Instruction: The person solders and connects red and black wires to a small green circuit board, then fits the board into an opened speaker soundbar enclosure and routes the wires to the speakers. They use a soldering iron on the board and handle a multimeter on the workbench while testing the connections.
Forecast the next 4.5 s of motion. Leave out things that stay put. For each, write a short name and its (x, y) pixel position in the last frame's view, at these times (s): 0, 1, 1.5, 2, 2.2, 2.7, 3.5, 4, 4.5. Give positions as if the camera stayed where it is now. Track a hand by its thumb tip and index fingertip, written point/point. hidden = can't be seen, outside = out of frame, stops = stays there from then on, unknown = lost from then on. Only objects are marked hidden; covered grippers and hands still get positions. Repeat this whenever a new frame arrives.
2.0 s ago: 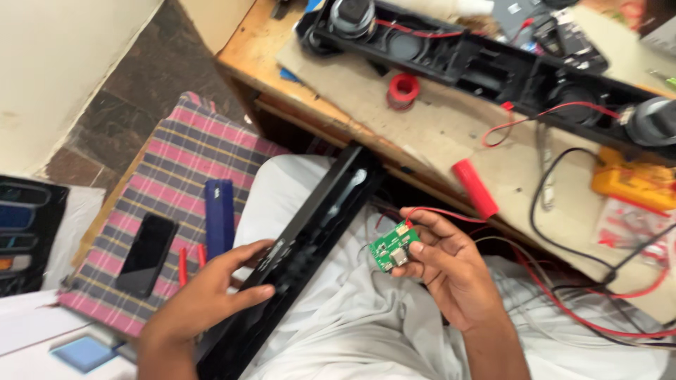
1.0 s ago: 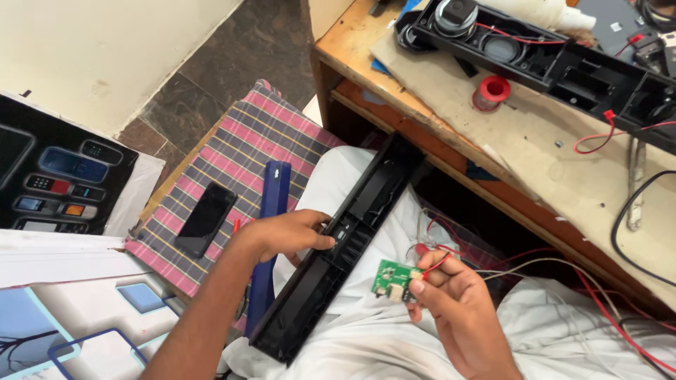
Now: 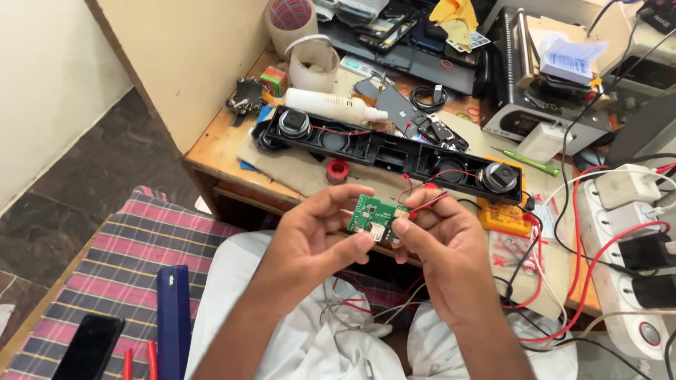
small green circuit board: (377, 218) (361, 186) (355, 189) (371, 185) (388, 182) (393, 179) (413, 180) (416, 178) (418, 179)
red cylindrical battery: (430, 190) (425, 215) stops
red and black speaker wire: (435, 176) (435, 176) (446, 171) (427, 180) (443, 158) (446, 160) (454, 169) (457, 166) (456, 157)
left hand: (362, 243)/(367, 202) (350, 178)/(356, 167) (354, 174)/(360, 163) (382, 181)/(370, 163) (397, 181)/(388, 161) (401, 175)/(393, 157) (423, 184)/(412, 156) (424, 183)/(415, 155) (427, 179)/(420, 156)
right hand: (401, 227)/(408, 208) (422, 205)/(422, 194) (409, 194)/(404, 185) (412, 185)/(409, 173) (418, 196)/(418, 182) (419, 202)/(419, 186) (432, 206)/(429, 201) (442, 206)/(440, 193) (447, 201)/(453, 191)

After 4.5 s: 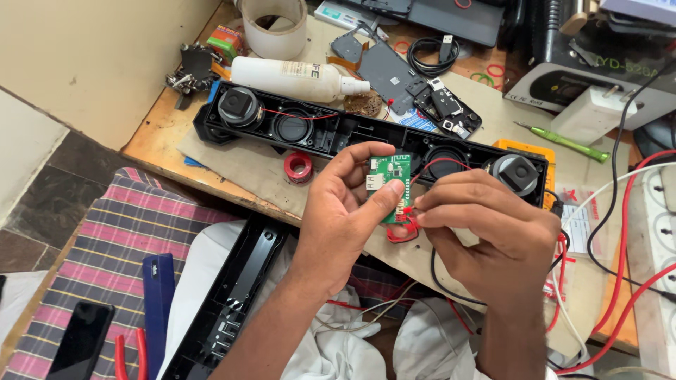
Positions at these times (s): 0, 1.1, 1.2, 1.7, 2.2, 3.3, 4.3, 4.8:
small green circuit board: (389, 186) (390, 185) (387, 184) (377, 187) (383, 196) (390, 190) (395, 203) (397, 187)
left hand: (399, 188)/(395, 153) (399, 183)/(403, 157) (396, 183)/(398, 155) (386, 187)/(386, 155) (392, 197)/(391, 161) (400, 196)/(401, 163) (406, 206)/(404, 175) (403, 202)/(398, 157)
right hand: (424, 217)/(428, 210) (411, 212)/(413, 212) (411, 218)/(411, 209) (428, 207)/(423, 200) (423, 232)/(423, 219) (414, 231)/(418, 217) (414, 236)/(414, 231) (423, 221)/(422, 223)

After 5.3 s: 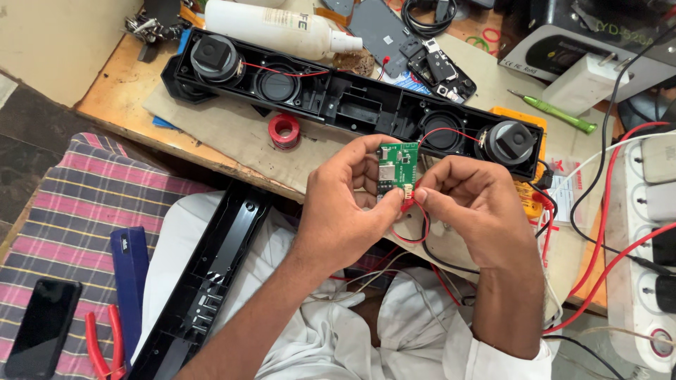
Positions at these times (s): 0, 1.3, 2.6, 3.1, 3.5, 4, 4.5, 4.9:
small green circuit board: (397, 170) (351, 129) (322, 94) (325, 94) (338, 111) (338, 106) (318, 92) (312, 93)
red and black speaker wire: (435, 131) (388, 104) stops
red and black speaker wire: (298, 75) (297, 60) (263, 46) (258, 42) (286, 39) (288, 47) (262, 43) (250, 19)
left hand: (400, 191)/(401, 148) (362, 147)/(348, 113) (337, 112)/(317, 74) (341, 110)/(321, 74) (350, 126)/(337, 94) (347, 119)/(338, 94) (334, 107)/(329, 81) (328, 106)/(322, 82)
right hand: (421, 198)/(423, 196) (408, 56)/(415, 42) (370, 106)/(361, 89) (364, 109)/(356, 92) (357, 112)/(357, 106) (355, 112)/(358, 106) (354, 111)/(353, 103) (349, 116)/(332, 90)

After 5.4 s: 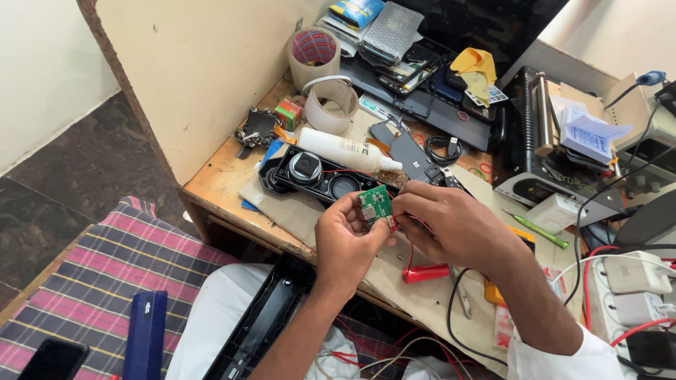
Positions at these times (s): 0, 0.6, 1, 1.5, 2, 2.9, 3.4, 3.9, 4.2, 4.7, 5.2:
small green circuit board: (376, 205) (372, 209) (376, 210) (379, 241) (388, 256) (393, 253) (392, 258) (387, 249) (391, 250) (398, 246) (393, 248)
red and black speaker wire: (363, 175) (364, 172) (366, 174) (362, 193) stops
left hand: (388, 218)/(385, 199) (385, 222)/(381, 201) (388, 220)/(378, 203) (386, 250)/(392, 240) (395, 264)/(397, 257) (384, 258)/(396, 239) (387, 257)/(394, 248) (390, 260)/(393, 230) (390, 260)/(394, 233) (395, 256)/(395, 228) (396, 261)/(395, 229)
right hand: (406, 230)/(397, 214) (401, 231)/(392, 217) (404, 223)/(405, 205) (408, 260)/(410, 241) (410, 264)/(417, 256) (404, 257)/(408, 245) (404, 256)/(408, 248) (405, 254)/(408, 246) (404, 255)/(406, 247) (416, 254)/(416, 240) (407, 249)/(413, 234)

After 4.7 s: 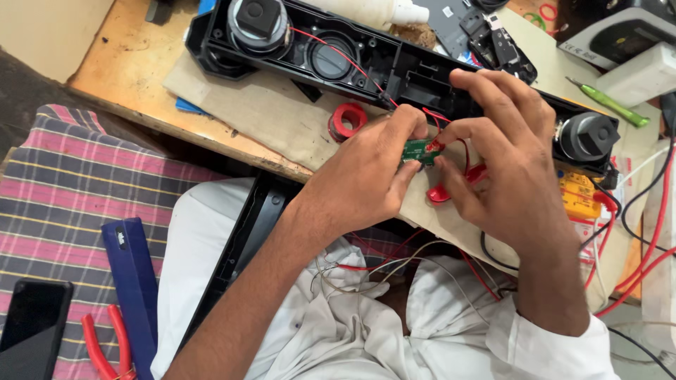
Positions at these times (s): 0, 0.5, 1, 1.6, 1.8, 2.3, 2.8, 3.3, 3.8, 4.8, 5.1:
small green circuit board: (420, 152) (413, 156) (429, 153) (421, 163) (418, 155) (418, 156) (413, 159) (415, 165) (412, 165) (411, 167) (417, 163)
red and black speaker wire: (359, 69) (359, 69) (359, 69) (359, 69) (359, 69) (359, 69) (359, 69) (359, 69) (359, 69) (366, 86) (366, 91)
left hand: (416, 166)/(417, 127) (418, 173)/(418, 130) (421, 175)/(420, 133) (422, 169)/(426, 142) (423, 162)/(427, 122) (423, 164)/(425, 128) (422, 161)/(420, 122) (424, 165)/(420, 121) (418, 161)/(415, 133) (417, 166)/(420, 139) (420, 167)/(427, 141)
right hand: (445, 161)/(449, 143) (432, 154)/(444, 134) (434, 158)/(454, 139) (441, 159)/(449, 133) (438, 155)/(444, 128) (438, 153)/(440, 129) (438, 155)/(438, 130) (440, 161)/(438, 137) (441, 165)/(441, 129) (440, 170)/(447, 154) (436, 173)/(443, 154)

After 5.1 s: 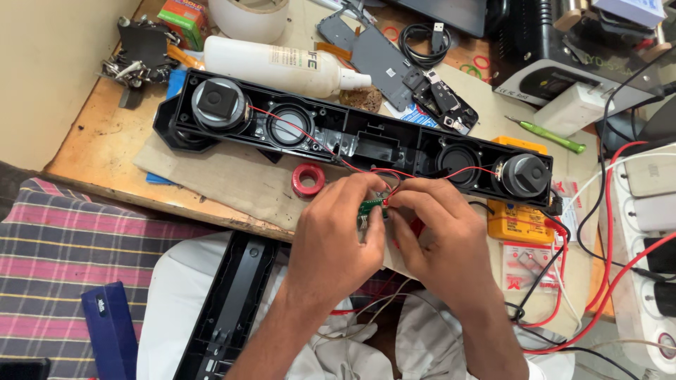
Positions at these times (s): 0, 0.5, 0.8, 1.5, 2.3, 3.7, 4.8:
small green circuit board: (372, 209) (369, 211) (366, 213) (363, 211) (362, 209) (373, 202) (354, 193)
red and black speaker wire: (322, 145) (314, 143) (314, 145) (312, 140) (312, 137) (314, 134) (317, 122)
left hand: (376, 213)/(378, 188) (376, 213)/(380, 195) (376, 212)/(380, 197) (373, 212)/(373, 200) (374, 208)/(372, 189) (381, 219)/(372, 183) (366, 193)/(361, 169)
right hand: (393, 216)/(395, 198) (386, 214)/(391, 199) (387, 213)/(390, 199) (391, 215)/(384, 194) (387, 210)/(392, 195) (382, 199)/(382, 176) (385, 193)/(365, 176)

